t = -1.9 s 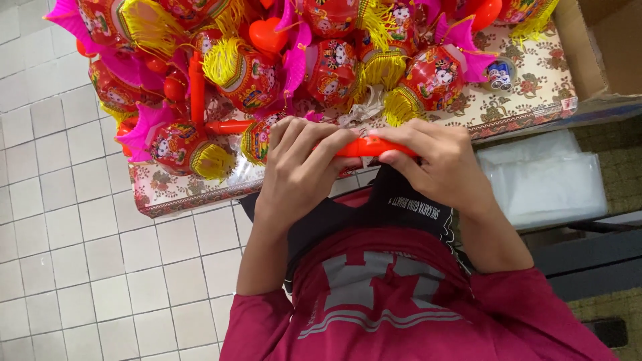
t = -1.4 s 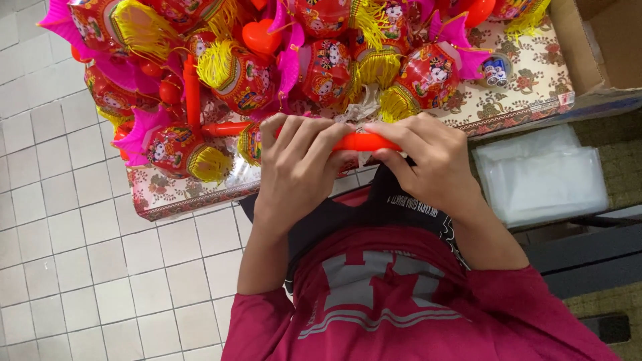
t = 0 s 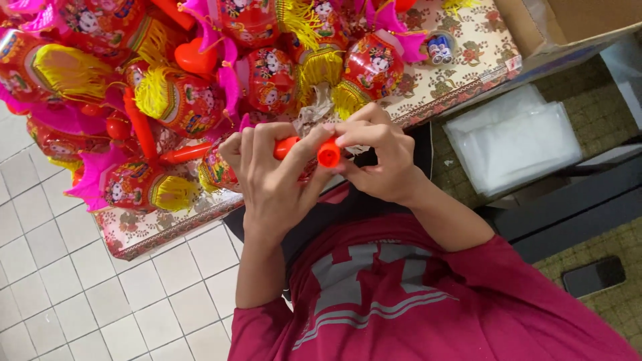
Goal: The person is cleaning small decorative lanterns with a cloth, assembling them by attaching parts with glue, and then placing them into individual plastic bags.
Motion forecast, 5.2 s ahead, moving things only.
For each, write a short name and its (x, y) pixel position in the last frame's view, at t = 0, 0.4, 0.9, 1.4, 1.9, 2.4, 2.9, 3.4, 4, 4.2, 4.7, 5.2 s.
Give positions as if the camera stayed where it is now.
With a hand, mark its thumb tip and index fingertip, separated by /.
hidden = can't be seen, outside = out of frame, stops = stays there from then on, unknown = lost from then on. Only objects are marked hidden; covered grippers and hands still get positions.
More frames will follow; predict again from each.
red plastic handle tube: (329, 153) (318, 148) (324, 142) (323, 144) (315, 144) (318, 144) (318, 146) (329, 143) (349, 141) (355, 152) (351, 163) (357, 156)
red handle cap: (287, 148) (281, 155) (293, 153) (299, 154) (292, 160) (289, 158) (289, 161) (288, 153) (296, 159) (299, 161) (302, 172) (304, 170)
blue and white batteries: (439, 49) (443, 52) (472, 41) (364, 163) (345, 163) (385, 165) (330, 164) (321, 141) hidden hidden hidden hidden
left hand: (334, 160)/(325, 131) (302, 152)/(316, 138) (326, 143)/(327, 131) (338, 146)/(329, 134) (337, 151)/(326, 136) (322, 145)/(322, 136) (320, 150)/(324, 134) (304, 171)/(297, 118) (317, 166)/(303, 142) (316, 167)/(305, 146) (315, 175)/(311, 160) (307, 172)/(305, 164)
right hand: (333, 162)/(340, 140) (427, 68)/(437, 48) (472, 45)/(483, 28) (378, 168)/(383, 158) (343, 165)/(341, 165) (380, 197)/(416, 188) (337, 190)/(329, 167) (327, 157)/(330, 131) (350, 132)/(336, 129) (360, 144)/(335, 145) (354, 167)/(336, 143) (349, 167)/(343, 142)

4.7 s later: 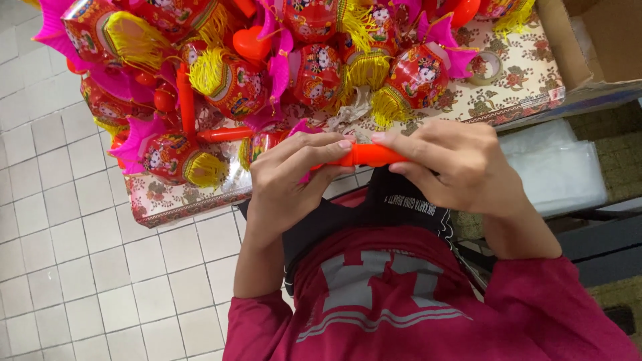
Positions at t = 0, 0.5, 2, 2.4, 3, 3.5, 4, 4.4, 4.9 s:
red plastic handle tube: (391, 155) (399, 149) (387, 146) (384, 137) (383, 147) (401, 141) (404, 123) (413, 134) (418, 130)
red lantern with pink top and yellow tassel: (266, 145) (266, 145) (266, 145) (266, 145) (266, 145) (278, 154) (296, 157) (306, 158) (308, 158)
red handle cap: (342, 156) (344, 155) (339, 149) (337, 136) (343, 134) (371, 116) (394, 95) (404, 105) (405, 94)
left hand: (353, 162)/(354, 146) (346, 158)/(347, 149) (345, 153)/(344, 139) (345, 142)/(344, 127) (331, 174)/(332, 124) (297, 177)/(264, 120) (262, 181)/(292, 128) (267, 179)/(301, 137) (265, 178)/(306, 144)
right hand: (393, 160)/(378, 134) (389, 159)/(386, 134) (366, 158)/(374, 131) (372, 145)/(371, 123) (378, 143)/(356, 152) (408, 129)/(377, 124) (417, 122)/(385, 112) (422, 121)/(390, 121) (426, 136)/(403, 108)

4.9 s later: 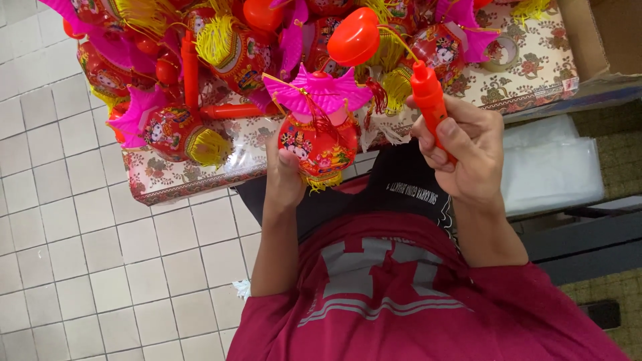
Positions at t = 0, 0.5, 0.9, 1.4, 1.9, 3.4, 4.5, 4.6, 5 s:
red plastic handle tube: (434, 115) (436, 126) (430, 117) (433, 119) (432, 125) (387, 163) (401, 148) (400, 148) (393, 142)
red lantern with pink top and yellow tassel: (318, 140) (321, 140) (318, 140) (319, 141) (315, 141) (267, 135) stops
red handle cap: (423, 77) (428, 94) (421, 83) (425, 93) (422, 89) (350, 161) (358, 145) (358, 142) (358, 139)
left hand: (273, 159)/(315, 127) (286, 157)/(307, 111) (280, 156)/(305, 109) (283, 156)/(298, 112) (290, 153)/(311, 109) (362, 168)/(361, 137) (376, 161)/(351, 131) (377, 156)/(357, 127) (377, 154)/(352, 128)
right hand: (443, 122)/(420, 92) (452, 122)/(416, 105) (441, 125)/(411, 106) (448, 120)/(417, 118) (443, 129)/(409, 110) (381, 154)/(368, 160) (370, 156)/(375, 130) (367, 172)/(367, 115) (374, 148)/(376, 126)

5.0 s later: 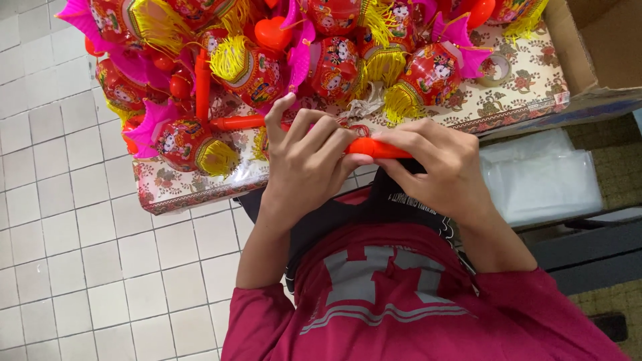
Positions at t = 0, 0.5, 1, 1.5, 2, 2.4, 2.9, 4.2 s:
red plastic handle tube: (393, 149) (393, 148) (395, 148) (393, 147) (408, 138) (401, 126) (384, 112) (402, 103)
red handle cap: (360, 146) (362, 144) (365, 143) (364, 144) (352, 121) (347, 121) hidden (357, 103)
blue and white batteries: hidden hidden hidden hidden (401, 116) (408, 117) (424, 103) (510, 63)
left hand: (379, 161)/(355, 137) (379, 154)/(358, 134) (381, 154)/(371, 128) (381, 155)/(371, 131) (357, 134)/(355, 112) (403, 160)/(376, 105) (382, 113)/(376, 105) (400, 119)/(387, 80)
right hand: (375, 155)/(377, 134) (380, 150)/(380, 130) (383, 153)/(380, 130) (387, 147)/(380, 133) (412, 127)/(396, 106) (411, 125)/(394, 111) (453, 96)/(457, 74) (437, 106)/(419, 95)

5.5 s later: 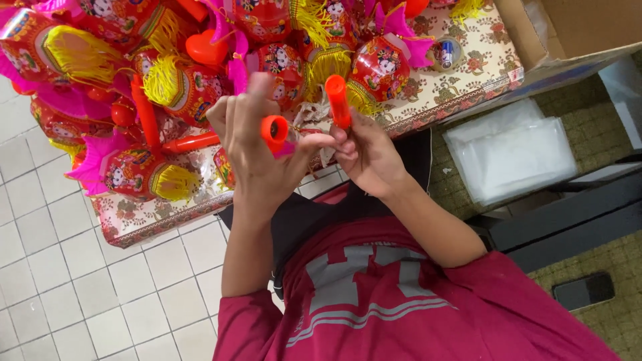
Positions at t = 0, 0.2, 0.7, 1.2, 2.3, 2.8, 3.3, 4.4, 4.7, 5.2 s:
red plastic handle tube: (339, 103) (331, 99) (321, 98) (462, 54) (404, 88) (396, 106) (372, 92) (303, 36) (369, 75) (362, 105)
red lantern with pink top and yellow tassel: (229, 165) (229, 165) (229, 165) (229, 165) (229, 165) (229, 165) (229, 165) (284, 163) (258, 164) (252, 161)
red handle cap: (275, 130) (278, 124) (286, 109) (285, 105) hidden hidden hidden (257, 98) (296, 120) (306, 109)
left hand: (336, 145)/(267, 77) (343, 137)/(310, 72) (334, 118)/(297, 51) (329, 98)/(302, 50) (382, 115)/(355, 71) (375, 117)/(362, 101) (375, 93)/(354, 52) (290, 77)/(264, 71) (334, 110)/(306, 99) (338, 126)/(312, 98)
right hand: (350, 114)/(337, 114) (342, 117)/(334, 128) (346, 131)/(336, 112) (421, 87)/(435, 70) (407, 96)/(409, 83) (415, 106)/(420, 95) (389, 126)/(404, 109) (440, 66)/(449, 57) (415, 103)/(401, 77) (370, 115)/(346, 90)

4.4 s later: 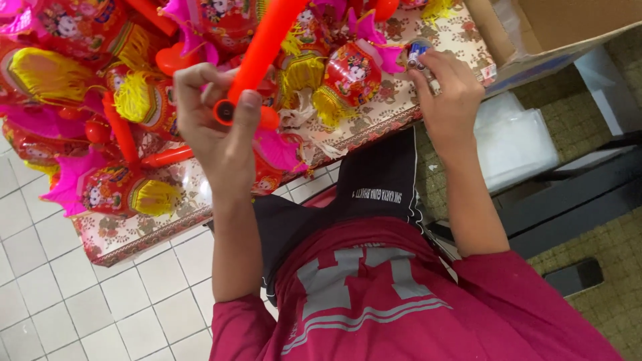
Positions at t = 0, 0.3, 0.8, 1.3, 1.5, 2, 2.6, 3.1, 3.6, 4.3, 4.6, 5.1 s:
red plastic handle tube: (266, 48) (336, 83) (330, 112) (346, 91) (355, 93) (359, 109) (357, 91) (356, 89) (357, 98) (353, 99) (353, 101) (361, 118)
red lantern with pink top and yellow tassel: (263, 172) (236, 175) (229, 172) (226, 173) (226, 173) (221, 177) hidden hidden hidden hidden hidden hidden
red handle cap: (225, 111) (267, 131) (277, 119) (293, 111) (296, 114) (302, 120) (290, 116) (288, 115) (291, 116) (289, 118) (287, 119) (303, 138)
left hand: (256, 89)/(230, 85) (304, 119)/(275, 110) (309, 134)/(282, 107) (301, 120)/(286, 100) (304, 122)/(296, 102) (299, 125)/(306, 119) (299, 124)/(289, 106) (297, 121)/(287, 104) (293, 122)/(287, 105) (293, 122)/(289, 109) (291, 123)/(287, 111) (313, 157)/(296, 118)
right hand: (413, 68)/(421, 59) (385, 107)/(371, 82) (337, 122)/(314, 98) (329, 102)/(321, 81) (349, 84)/(318, 92) (350, 134)/(345, 76) (365, 108)/(365, 68) (403, 85)/(385, 53) (395, 77)/(383, 78) (349, 130)/(352, 73) (354, 115)/(357, 85) (380, 84)/(367, 103)

